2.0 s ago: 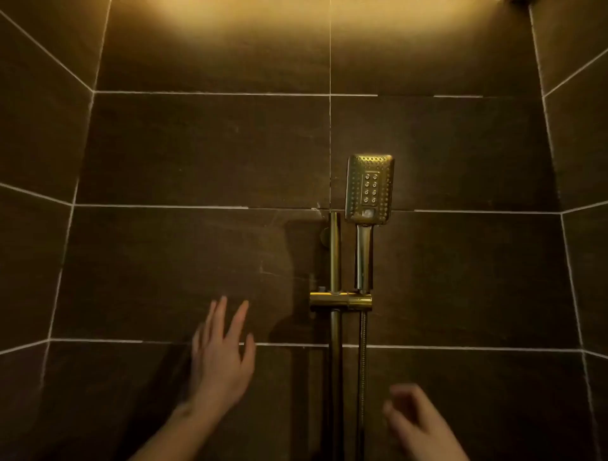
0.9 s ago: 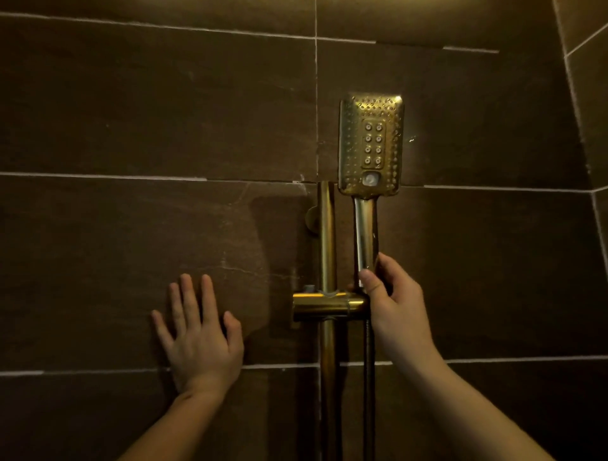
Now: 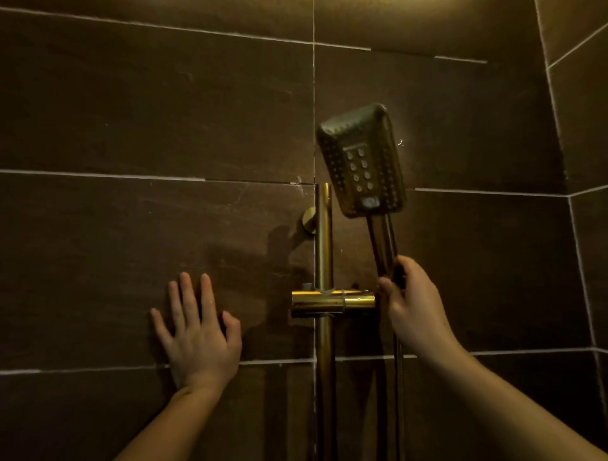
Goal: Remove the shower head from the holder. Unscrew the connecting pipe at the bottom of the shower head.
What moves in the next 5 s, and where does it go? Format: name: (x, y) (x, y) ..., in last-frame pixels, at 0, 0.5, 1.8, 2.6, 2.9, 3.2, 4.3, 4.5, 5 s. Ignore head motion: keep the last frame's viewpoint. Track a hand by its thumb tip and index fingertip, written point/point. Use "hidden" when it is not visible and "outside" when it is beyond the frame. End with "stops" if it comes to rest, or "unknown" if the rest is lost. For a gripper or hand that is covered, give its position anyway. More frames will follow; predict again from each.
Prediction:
rectangular metal shower head: (369, 193) (464, 381) hidden hidden hidden hidden hidden hidden hidden
flexible metal shower hose: (400, 399) outside hidden hidden hidden hidden hidden hidden hidden
left hand: (226, 314)/(200, 280) (230, 338)/(212, 295) unknown
right hand: (383, 282)/(383, 254) outside unknown

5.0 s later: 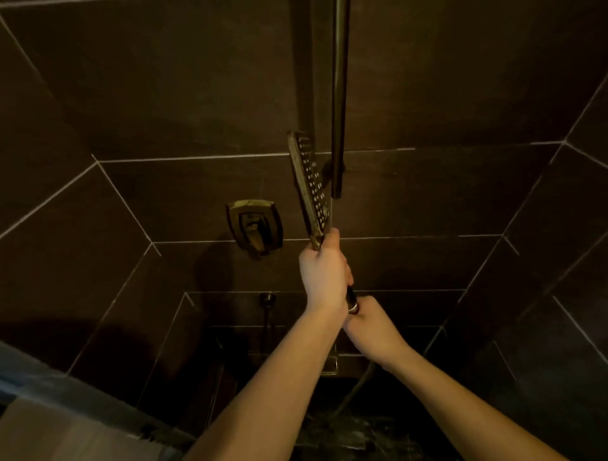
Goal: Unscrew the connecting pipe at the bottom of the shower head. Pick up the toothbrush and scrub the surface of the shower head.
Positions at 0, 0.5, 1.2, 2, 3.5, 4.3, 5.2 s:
rectangular metal shower head: (316, 216) (305, 201) (296, 193) (305, 213) (343, 209) (313, 189) outside
flexible metal shower hose: (356, 390) (357, 401) (364, 406) (376, 404) (371, 403) (384, 342) (383, 73)
left hand: (340, 235)/(342, 248) (350, 219)/(330, 244) (347, 209)/(332, 242) (355, 227)/(340, 256) (385, 236)/(359, 260) (349, 215)/(337, 213) (326, 21)/outside
right hand: (326, 309)/(330, 323) (329, 333)/(364, 329) (331, 330)/(355, 331) (334, 332)/(353, 339) (343, 363)/(377, 355) (362, 272)/(368, 282) outside

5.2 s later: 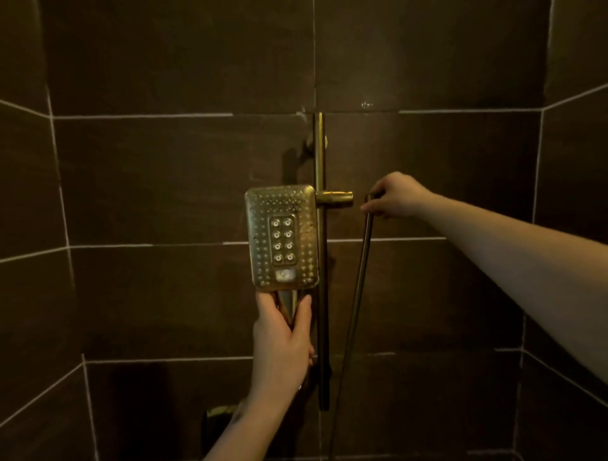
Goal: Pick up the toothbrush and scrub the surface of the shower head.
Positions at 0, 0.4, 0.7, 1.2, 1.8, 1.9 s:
rectangular metal shower head: (285, 266) (291, 245) (290, 248) (299, 266) outside outside
flexible metal shower hose: (353, 318) (354, 292) (337, 291) (342, 308) (352, 379) (352, 379)
left hand: (310, 302)/(290, 273) (314, 278)/(308, 272) (313, 279)/(304, 267) (323, 295)/(314, 291) outside outside
right hand: (360, 207)/(364, 205) (353, 168)/(356, 158) (341, 179)/(342, 171) (346, 187)/(342, 181) outside outside

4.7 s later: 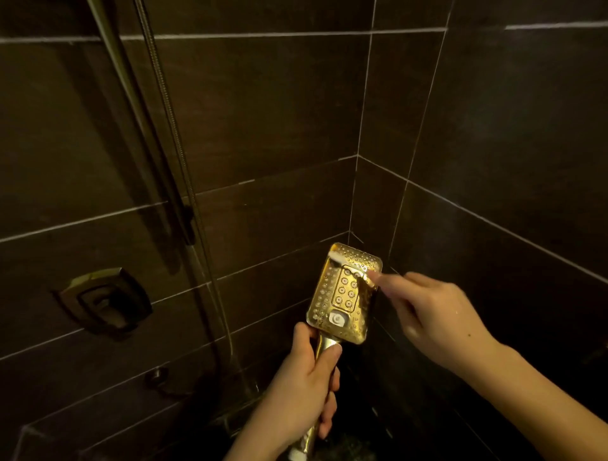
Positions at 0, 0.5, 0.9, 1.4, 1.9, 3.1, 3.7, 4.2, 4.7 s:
rectangular metal shower head: (340, 311) (347, 314) (351, 315) (356, 315) (359, 327) (339, 312) (334, 318) (335, 321) (351, 337)
white toothbrush: (367, 277) (364, 304) (375, 304) (380, 336) (381, 317) (365, 337) (356, 352) (379, 337) (391, 318)
left hand: (341, 343)/(335, 327) (352, 346)/(345, 329) (352, 345)/(346, 329) (355, 344)/(345, 332) (356, 354)/(340, 328) (345, 340)/(342, 336) (343, 346)/(344, 344) (346, 351)/(345, 346) (359, 372)/(355, 365)
right hand: (387, 298)/(364, 274) (391, 329)/(364, 306) (405, 331)/(374, 304) (413, 353)/(386, 331) (411, 340)/(380, 311) (393, 374)/(367, 338) (380, 411)/(360, 357) (405, 383)/(382, 338) (421, 351)/(396, 316)

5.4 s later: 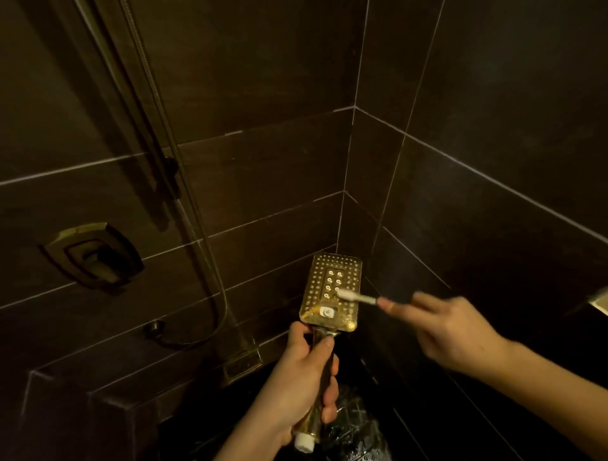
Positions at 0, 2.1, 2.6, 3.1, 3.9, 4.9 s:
rectangular metal shower head: (329, 304) hidden hidden (346, 299) (354, 319) (344, 307)
white toothbrush: (375, 301) (376, 260) (346, 273) (377, 256) (433, 247) (425, 259)
right hand: (413, 326)/(377, 299) (378, 290)/(374, 255) (327, 327)/(346, 267) (384, 296)/(377, 255) (471, 249)/(441, 244) (464, 260)/(432, 255)

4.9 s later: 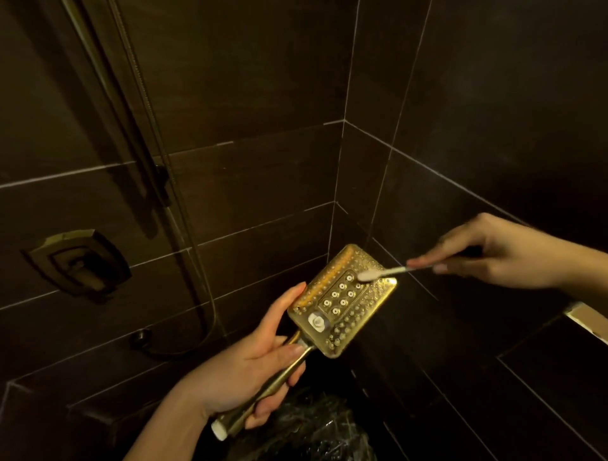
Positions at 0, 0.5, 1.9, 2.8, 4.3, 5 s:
rectangular metal shower head: (324, 316) (329, 328) (310, 310) (302, 307) (312, 320) (317, 296)
white toothbrush: (403, 269) (399, 269) (333, 308) (342, 269) (338, 310) (339, 310)
left hand: (302, 345)/(298, 281) (308, 355)/(306, 295) (314, 344)/(284, 300) (306, 344)/(275, 303) (310, 346)/(297, 320) (314, 324)/(292, 288)
right hand: (440, 270)/(409, 265) (431, 271)/(403, 265) (366, 335)/(326, 304) (370, 290)/(337, 262) (369, 314)/(322, 299) (360, 320)/(332, 303)

